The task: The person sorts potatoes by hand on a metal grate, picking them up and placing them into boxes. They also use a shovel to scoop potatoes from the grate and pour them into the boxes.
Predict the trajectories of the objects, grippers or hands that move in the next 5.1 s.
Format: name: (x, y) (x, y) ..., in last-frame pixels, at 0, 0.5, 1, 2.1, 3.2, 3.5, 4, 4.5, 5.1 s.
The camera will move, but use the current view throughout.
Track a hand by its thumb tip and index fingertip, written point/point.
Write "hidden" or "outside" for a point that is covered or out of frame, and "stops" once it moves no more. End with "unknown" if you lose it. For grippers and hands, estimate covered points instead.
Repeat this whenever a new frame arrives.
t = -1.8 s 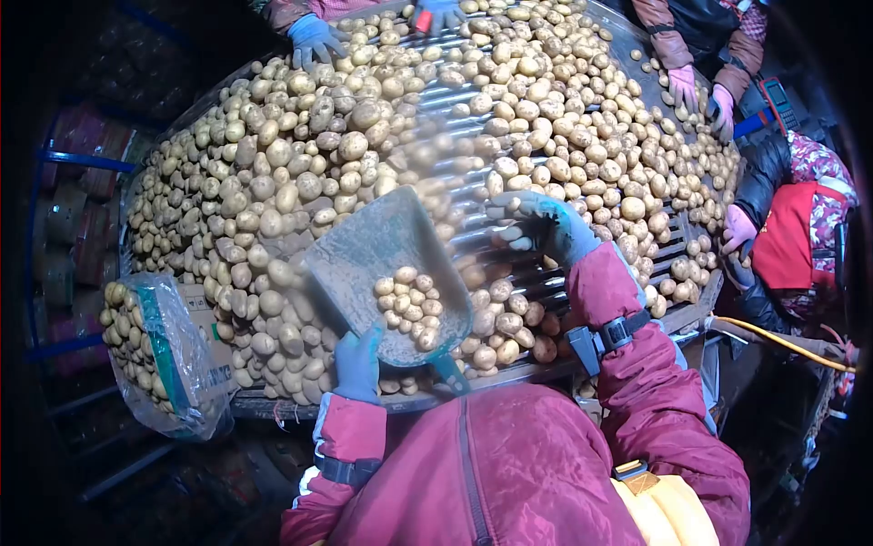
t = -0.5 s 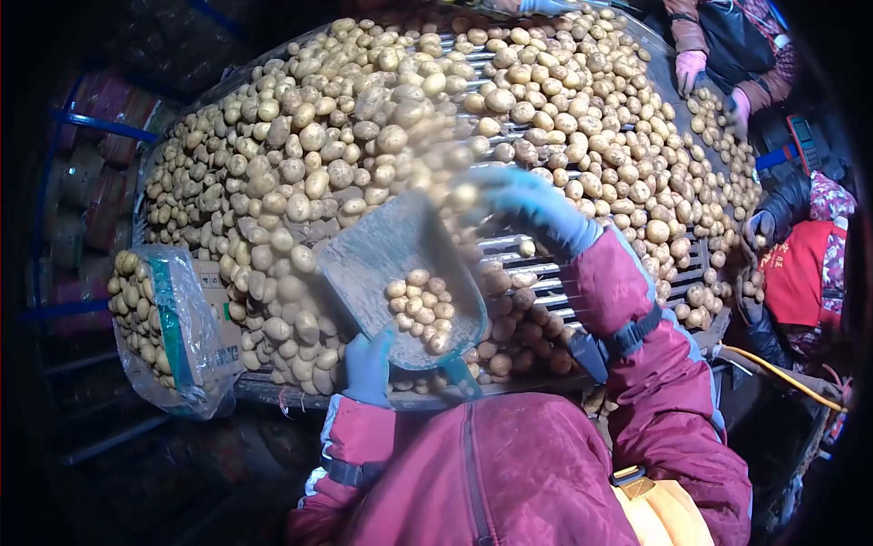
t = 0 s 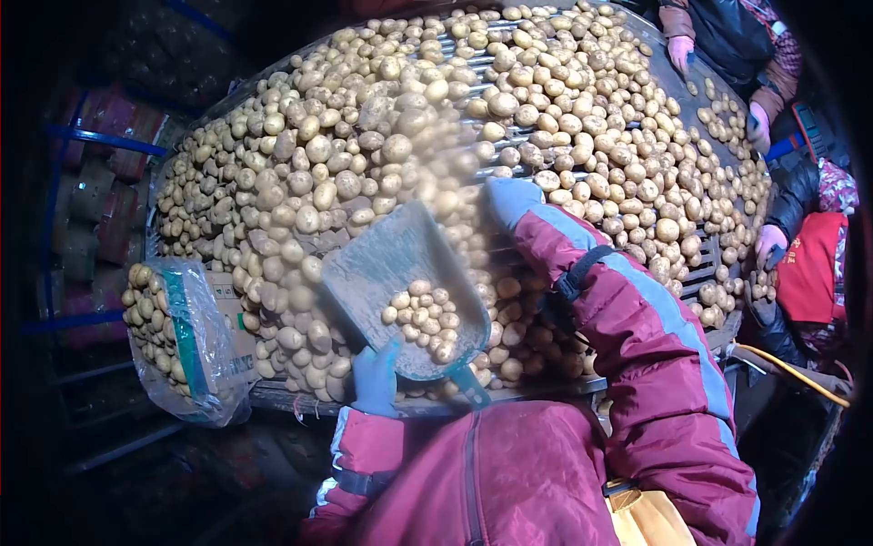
teal plastic scoop: (406, 291) (400, 293) (407, 291) (408, 288) (404, 292) (409, 289) (405, 292) (404, 292) (388, 292)
right hand: (488, 198)/(494, 197) (539, 180)/(521, 193) (476, 222)/(484, 217) (485, 242)/(491, 237) (551, 237)/(548, 232) (517, 234)/(522, 231) (521, 236)/(524, 233) (490, 178)/(490, 173) (488, 203)/(505, 193)

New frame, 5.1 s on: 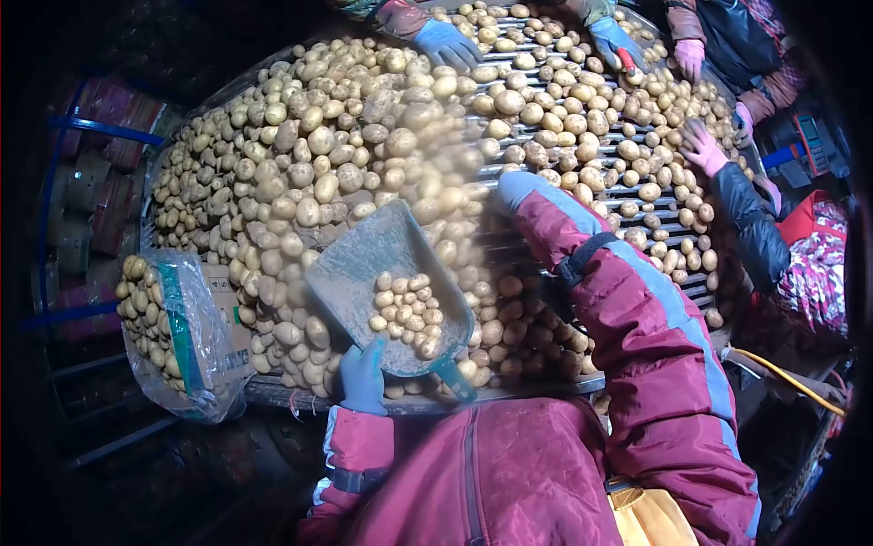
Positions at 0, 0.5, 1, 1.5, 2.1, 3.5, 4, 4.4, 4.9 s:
teal plastic scoop: (390, 288) (378, 289) (367, 291) (354, 290) (367, 287) (389, 287) (386, 305) (386, 305) (387, 283)
left hand: (378, 334)/(382, 337) (367, 336)/(371, 335) (360, 338)/(362, 330) (339, 339)/(344, 328) (351, 332)/(357, 322) (374, 337)/(372, 322) (375, 357)/(371, 342) (376, 356)/(371, 341) (375, 333)/(374, 320)
right hand: (493, 201)/(509, 191) (466, 239)/(474, 234) (478, 279)/(497, 264) (455, 356)/(453, 322) (602, 289)/(608, 273) (526, 316)/(519, 307) (536, 287)/(533, 274) (512, 327)/(511, 309) (483, 281)/(478, 259)

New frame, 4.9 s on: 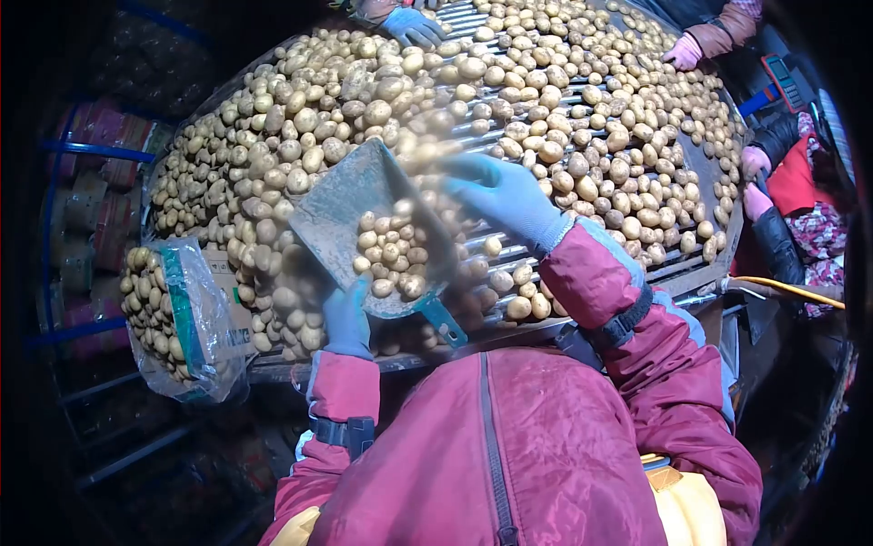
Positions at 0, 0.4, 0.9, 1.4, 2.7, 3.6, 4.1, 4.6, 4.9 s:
teal plastic scoop: (371, 229) (362, 234) (360, 244) (363, 249) (333, 265) (341, 259) (335, 249) (319, 248) (320, 239)
left hand: (363, 276)/(362, 268) (353, 282)/(355, 275) (352, 290)/(353, 283) (357, 295)/(357, 287) (329, 310)/(328, 301) (342, 308)/(332, 296) (329, 296)/(330, 288) (310, 294)/(314, 287) (314, 287)/(315, 278)
right hand: (449, 191)/(446, 181) (484, 267)/(485, 254) (469, 262)/(474, 240) (468, 280)/(470, 272) (520, 257)/(521, 243) (484, 278)/(484, 267) (414, 177)/(418, 160) (437, 222)/(435, 196) (539, 179)/(540, 161)

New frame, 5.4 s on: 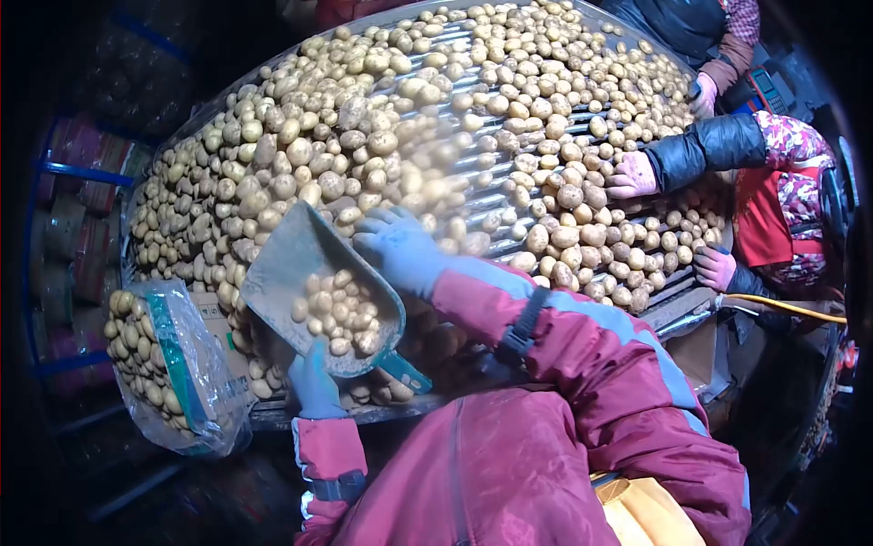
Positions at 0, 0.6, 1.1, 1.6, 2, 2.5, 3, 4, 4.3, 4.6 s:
teal plastic scoop: (323, 289) (332, 278) (355, 273) (356, 278) (327, 296) (303, 323) (303, 325) (279, 336) (283, 333) (274, 339)
left hand: (317, 341)/(316, 329) (323, 330)/(328, 323) (346, 324)/(347, 322) (348, 329)/(348, 321) (325, 348)/(323, 337) (308, 373)/(304, 362) (309, 376)/(304, 364) (287, 385)/(282, 375) (287, 383)/(283, 371) (278, 391)/(275, 379)
right hand: (367, 262)/(364, 243) (516, 209)/(518, 196) (508, 230)/(505, 220) (448, 217)/(439, 203) (494, 280)/(490, 273) (410, 350)/(394, 325) (487, 306)/(473, 291) (407, 355)/(405, 335) (410, 344)/(418, 335) (412, 303)/(419, 303)

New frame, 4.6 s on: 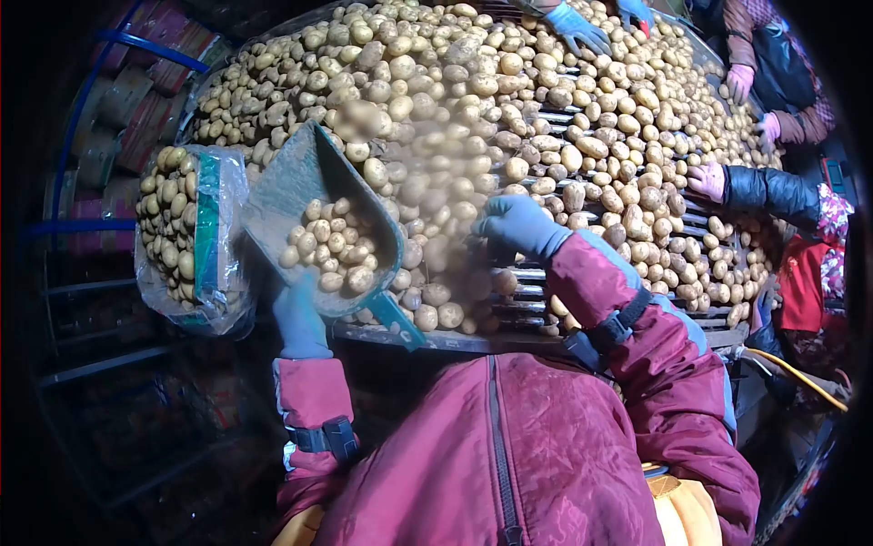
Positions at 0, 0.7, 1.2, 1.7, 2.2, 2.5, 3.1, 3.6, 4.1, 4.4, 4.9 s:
teal plastic scoop: (322, 221) (246, 261) (263, 265) (298, 250) (344, 221) (361, 203) (366, 194) (427, 150) (596, 209) (680, 298) (718, 372)
handful of small potatoes: hidden hidden hidden hidden hidden hidden hidden hidden (664, 356) (672, 444) (623, 511)
left hand: (306, 272)/(306, 263) (236, 322)/(244, 311) (252, 319)/(262, 310) (288, 297)/(293, 290) (325, 269)/(326, 262) (343, 248)/(341, 242) (344, 241)/(345, 235) (387, 186)/(391, 182) (560, 227)/(559, 226) (653, 299)/(649, 302) (705, 371)/(698, 371)
right hand: (474, 227)/(480, 232) (374, 377)/(368, 382) (398, 292)/(393, 292) (477, 250)/(481, 239) (477, 290)/(474, 277) (545, 258)/(552, 252) (447, 255)/(447, 253) (563, 207)/(538, 207) (670, 359)/(658, 334) (680, 446)/(680, 424) (642, 511)/(630, 498)

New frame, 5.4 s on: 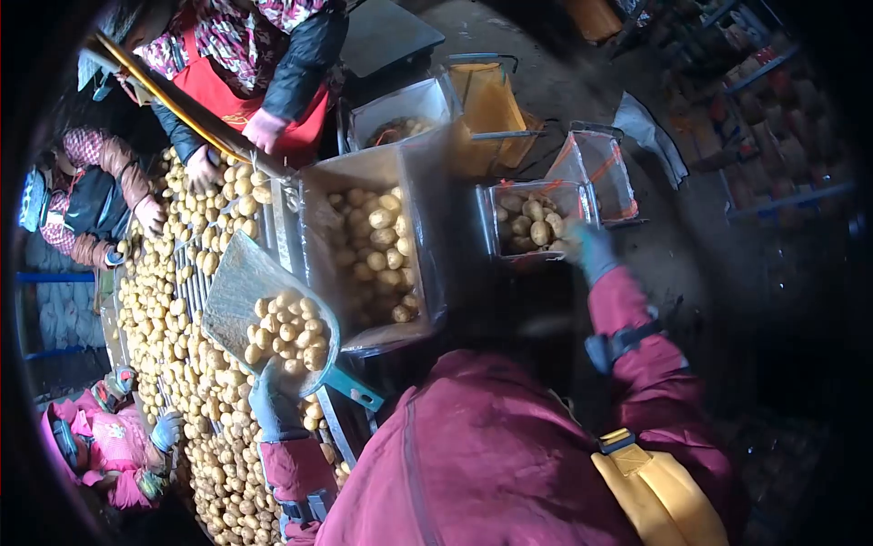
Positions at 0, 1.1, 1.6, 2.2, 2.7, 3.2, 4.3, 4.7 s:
teal plastic scoop: (271, 317) (289, 525) (263, 502) (269, 498) (274, 496) (282, 486) (265, 473) (265, 468)
left hand: (270, 362)/(278, 354) (314, 536)/(310, 533) (290, 517)/(288, 510) (294, 511)/(291, 506) (299, 507)/(298, 503) (310, 499)/(307, 495) (289, 491)/(289, 485) (286, 485)/(288, 479)
right hand: (569, 222)/(566, 224) (269, 453)/(255, 452) (232, 365)/(218, 358) (301, 432)/(286, 434) (227, 365)/(221, 360) (231, 403)/(223, 395) (213, 347)/(214, 339) (213, 356)/(210, 340)

